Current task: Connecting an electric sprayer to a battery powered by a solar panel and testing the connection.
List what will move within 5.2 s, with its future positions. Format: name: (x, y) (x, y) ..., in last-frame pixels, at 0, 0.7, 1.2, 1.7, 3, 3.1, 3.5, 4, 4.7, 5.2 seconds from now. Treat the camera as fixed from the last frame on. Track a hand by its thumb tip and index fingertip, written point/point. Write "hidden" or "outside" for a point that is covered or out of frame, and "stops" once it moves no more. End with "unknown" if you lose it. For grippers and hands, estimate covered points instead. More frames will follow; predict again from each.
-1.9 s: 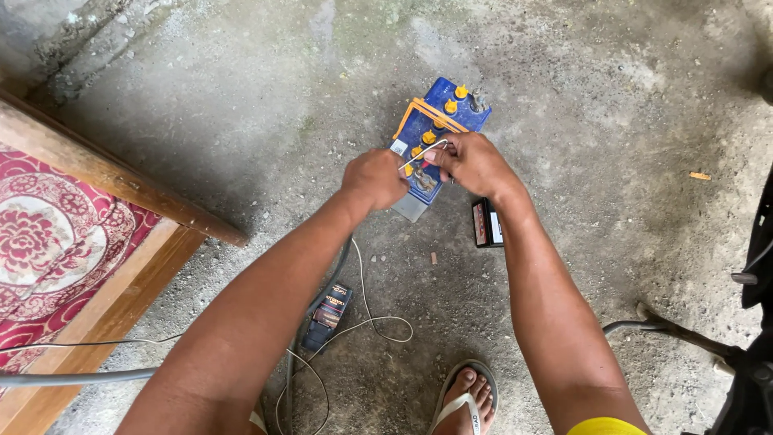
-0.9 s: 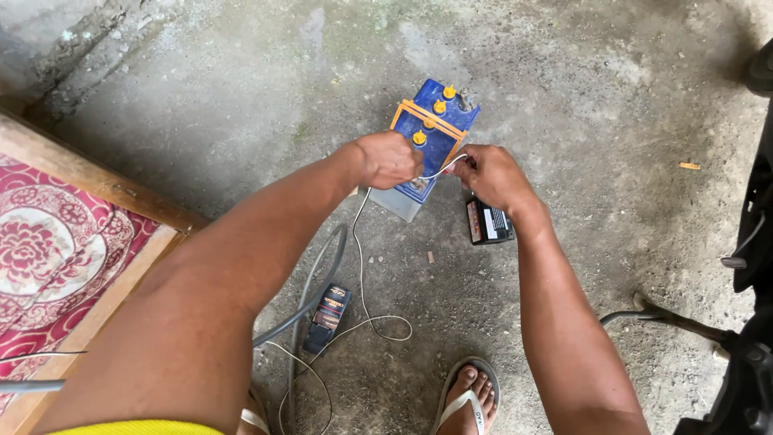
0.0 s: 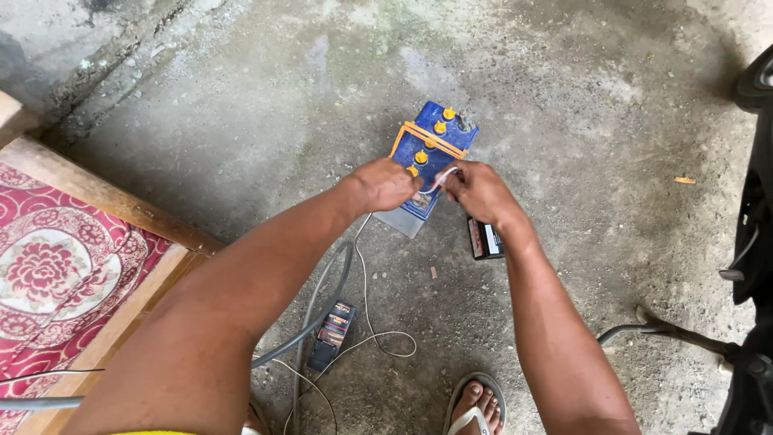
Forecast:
white cable with red and black alligator clips: (431, 188) (365, 190) (363, 192) (369, 235) (379, 199) (378, 199) (373, 206) (327, 219) (306, 160) (321, 221)
left hand: (409, 194)/(405, 188) (352, 197)/(351, 191) (344, 199)/(348, 185) (361, 232)/(359, 224) (357, 193)/(361, 191) (354, 191)/(357, 191) (353, 196)/(351, 195) (311, 240)/(302, 234) (289, 168)/(281, 169) (239, 238)/(228, 216)
right hand: (439, 183)/(440, 188) (377, 193)/(384, 193) (383, 195)/(388, 183) (400, 181)/(397, 171) (400, 181)/(395, 174) (401, 176)/(396, 167) (397, 174)/(393, 176) (405, 184)/(407, 180) (411, 169)/(406, 163) (411, 154)/(413, 150)

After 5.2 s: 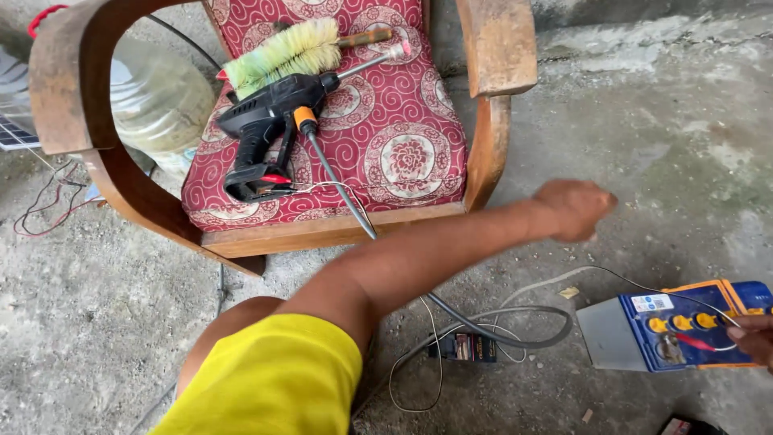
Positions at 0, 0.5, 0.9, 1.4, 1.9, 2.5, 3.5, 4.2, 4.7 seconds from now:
white cable with red and black alligator clips: (568, 274) (514, 398) (514, 398) (389, 327) (406, 328) (410, 330) (611, 306) (713, 410) (661, 401)
black electric sprayer gun with gray hose: (272, 115) (272, 115) (321, 169) (361, 150) (383, 147) (379, 145) (434, 267) stops
left hand: (591, 236)/(600, 216) (534, 114)/(516, 110) (376, 178)/(365, 138) (382, 135)/(380, 107) (401, 137)/(390, 125) (396, 135)/(384, 124) (709, 261)/(728, 204) (674, 394)/(668, 386) (686, 395)/(672, 372)
right hand: (733, 332)/(737, 332) (473, 276)/(477, 263) (315, 250)/(325, 236) (343, 223)/(351, 211) (394, 199)/(397, 187) (400, 210)/(395, 207) outside outside outside

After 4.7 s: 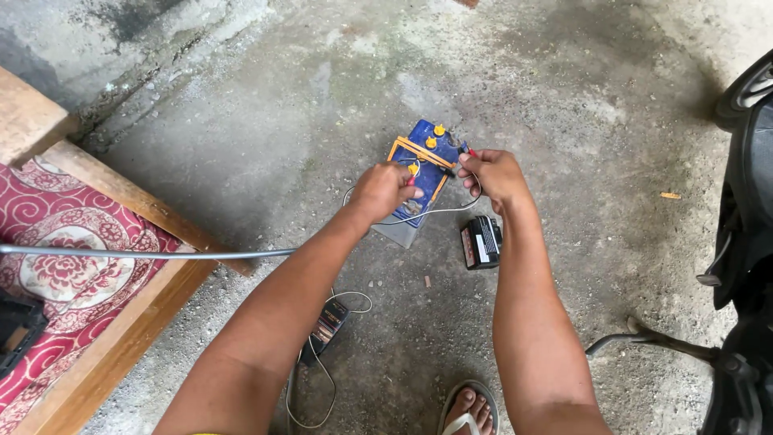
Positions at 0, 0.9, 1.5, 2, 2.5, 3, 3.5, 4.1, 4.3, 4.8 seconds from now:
white cable with red and black alligator clips: (435, 211) (390, 239) (383, 239) (388, 240) (386, 238) (387, 236) (379, 238) (377, 244) (378, 247) (387, 254)
left hand: (420, 195)/(407, 189) (393, 128)/(385, 134) (404, 151)/(410, 155) (423, 154)/(420, 155) (415, 143)/(415, 147) (420, 158)/(419, 161) (385, 124)/(390, 133) (376, 123)/(382, 132) (373, 125)/(380, 133) (348, 137)/(356, 143)
right hand: (462, 158)/(461, 164) (433, 192)/(440, 193) (433, 181)/(439, 173) (435, 162)/(431, 164) (427, 172)/(428, 170) (428, 168)/(429, 167) (429, 186)/(434, 192) (423, 196)/(430, 202) (416, 199)/(424, 200) (498, 149)/(482, 156)

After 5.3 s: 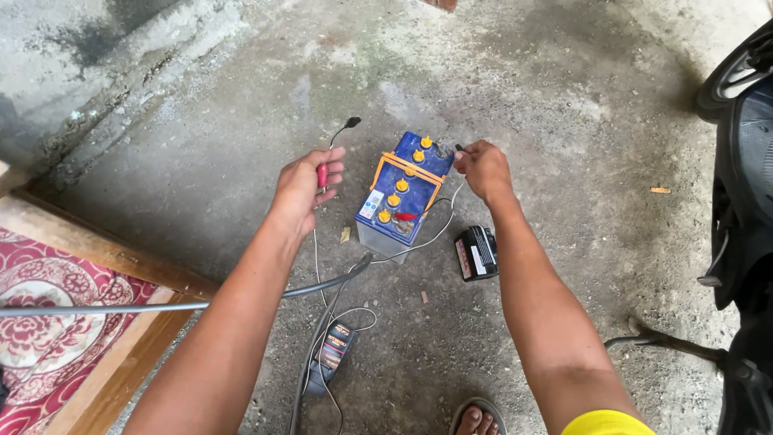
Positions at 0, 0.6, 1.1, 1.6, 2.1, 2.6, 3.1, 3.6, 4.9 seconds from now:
white cable with red and black alligator clips: (386, 259) (383, 261) (380, 251) (379, 251) (331, 241) (340, 241) (342, 254) (345, 249) (317, 299)
left hand: (325, 154)/(341, 154) (331, 153)/(342, 148) (328, 139)/(341, 135) (346, 138)/(358, 142) (355, 140)/(362, 143) (195, 97)/(199, 84) (72, 277)/(53, 281) outside (212, 200)/(142, 121)
right hand: (459, 155)/(465, 153) (460, 144)/(462, 145) (459, 126)/(459, 130) (461, 127)/(465, 128) (424, 105)/(428, 125) (354, 96)/(341, 108) (349, 127)/(338, 137) (347, 112)/(336, 120) (285, 181)/(297, 160)

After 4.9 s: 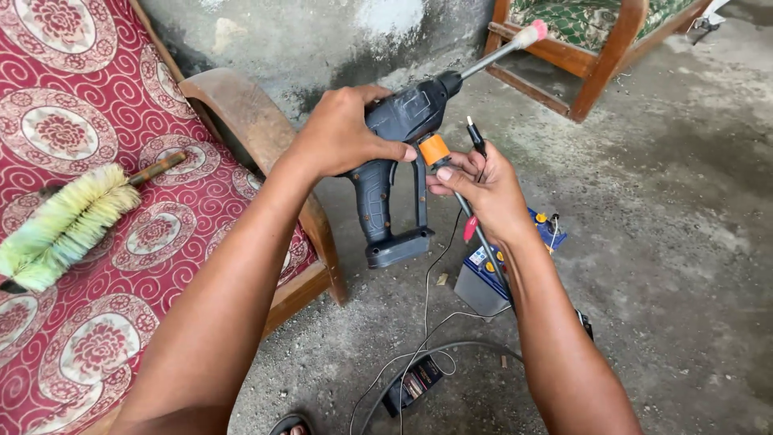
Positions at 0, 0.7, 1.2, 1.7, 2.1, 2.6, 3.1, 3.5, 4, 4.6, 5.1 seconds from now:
white cable with red and black alligator clips: (429, 275) (429, 278) (437, 315) (437, 325) (432, 324) (429, 319) (423, 309) (425, 292) (429, 309) (430, 306) (432, 313)
black electric sprayer gun with gray hose: (393, 133) (395, 131) (392, 134) (400, 151) (402, 153) (403, 154) (399, 148) (400, 144) (403, 144) (407, 153) (411, 154)
left hand: (407, 157)/(384, 101) (382, 157)/(399, 141) (393, 134)/(401, 139) (399, 126)/(408, 134) (402, 126)/(411, 135) (401, 127)/(411, 133) (405, 123)/(414, 131) (401, 121)/(411, 129) (408, 126)/(423, 134) (408, 134)/(419, 141) (413, 137)/(422, 145)
right hand: (444, 172)/(458, 161) (450, 169)/(478, 164) (508, 150)/(494, 156) (448, 176)/(456, 164) (443, 178)/(457, 167) (452, 172)/(459, 165) (459, 186)/(472, 179) (455, 198)/(475, 213) (467, 181)/(480, 177) (437, 200)/(448, 187) (436, 203)/(447, 195)

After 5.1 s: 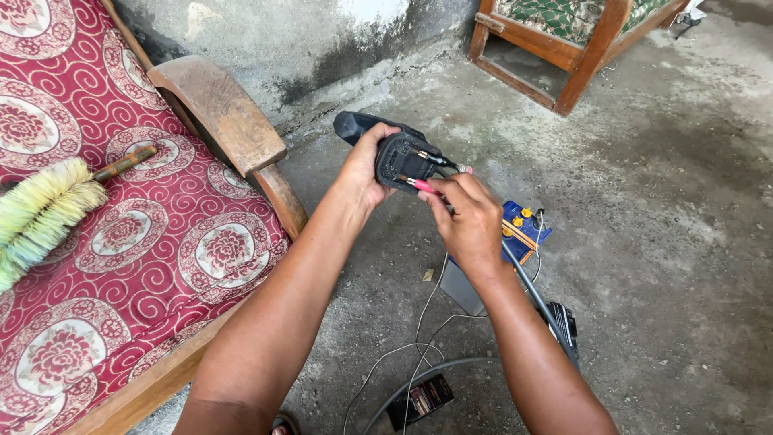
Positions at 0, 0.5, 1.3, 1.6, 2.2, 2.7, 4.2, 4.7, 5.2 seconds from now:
white cable with red and black alligator clips: (426, 308) (448, 306) (429, 312) (429, 313) (427, 314) (424, 317) (262, 303) (298, 356) outside
black electric sprayer gun with gray hose: (393, 145) (392, 128) (387, 133) (382, 140) (378, 127) (365, 125) (65, 222) hidden hidden
left hand: (395, 128)/(405, 135) (395, 119)/(401, 140) (388, 112)/(395, 129) (385, 117)/(391, 130) (386, 117)/(382, 136) (372, 125)/(374, 135) (64, 239)/(84, 241) unknown
right hand: (423, 194)/(433, 185) (482, 173)/(482, 181) (430, 206)/(431, 186) (426, 206)/(434, 191) (424, 209)/(431, 190) (436, 197)/(451, 184) (323, 220)/(332, 209) (448, 210)/(462, 211) unknown

